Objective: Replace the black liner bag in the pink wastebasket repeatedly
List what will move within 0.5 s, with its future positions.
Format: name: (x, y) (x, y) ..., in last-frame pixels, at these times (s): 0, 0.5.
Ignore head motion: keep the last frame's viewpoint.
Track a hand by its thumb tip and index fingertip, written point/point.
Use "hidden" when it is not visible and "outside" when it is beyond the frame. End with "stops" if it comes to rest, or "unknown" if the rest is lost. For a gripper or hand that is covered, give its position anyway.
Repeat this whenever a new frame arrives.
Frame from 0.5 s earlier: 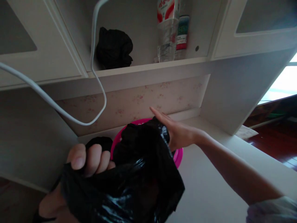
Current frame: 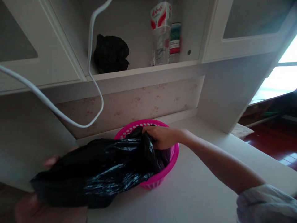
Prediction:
black liner bag filled with trash: (111, 168) (123, 154)
right hand: (149, 146)/(145, 145) (149, 146)/(142, 136)

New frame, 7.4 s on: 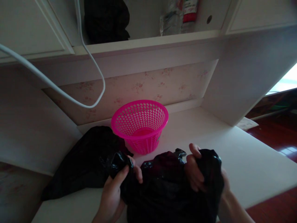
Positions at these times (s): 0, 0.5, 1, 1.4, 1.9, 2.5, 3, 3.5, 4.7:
black liner bag filled with trash: (169, 189) (171, 183) (164, 176) (164, 180) (165, 180) (159, 188) (165, 184) (163, 190) (185, 186)
left hand: (129, 163)/(131, 161) (162, 183)/(156, 153) unknown
right hand: (208, 164)/(198, 160) (171, 161)/(161, 143) (166, 192)/(159, 165) (187, 199)/(172, 192) (173, 167)/(167, 171) (169, 208)/(163, 200) (160, 206)/(156, 173) (174, 181)/(172, 188) (157, 211)/(154, 170)

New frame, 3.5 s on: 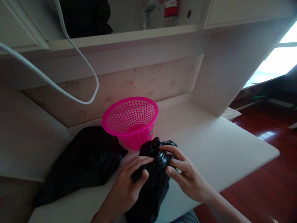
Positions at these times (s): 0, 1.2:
black liner bag filled with trash: (153, 180) (173, 173)
left hand: (147, 169)/(152, 162) (153, 171)/(157, 171)
right hand: (163, 170)/(162, 177) (148, 198)/(146, 163)

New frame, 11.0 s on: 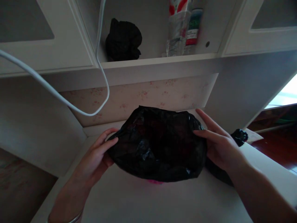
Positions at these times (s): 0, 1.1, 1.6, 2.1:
empty black liner bag: (158, 146) (156, 151) (160, 157) (161, 161)
left hand: (120, 139)/(116, 131) (128, 127)/(127, 126) (128, 129)/(129, 131) (132, 143)/(131, 141)

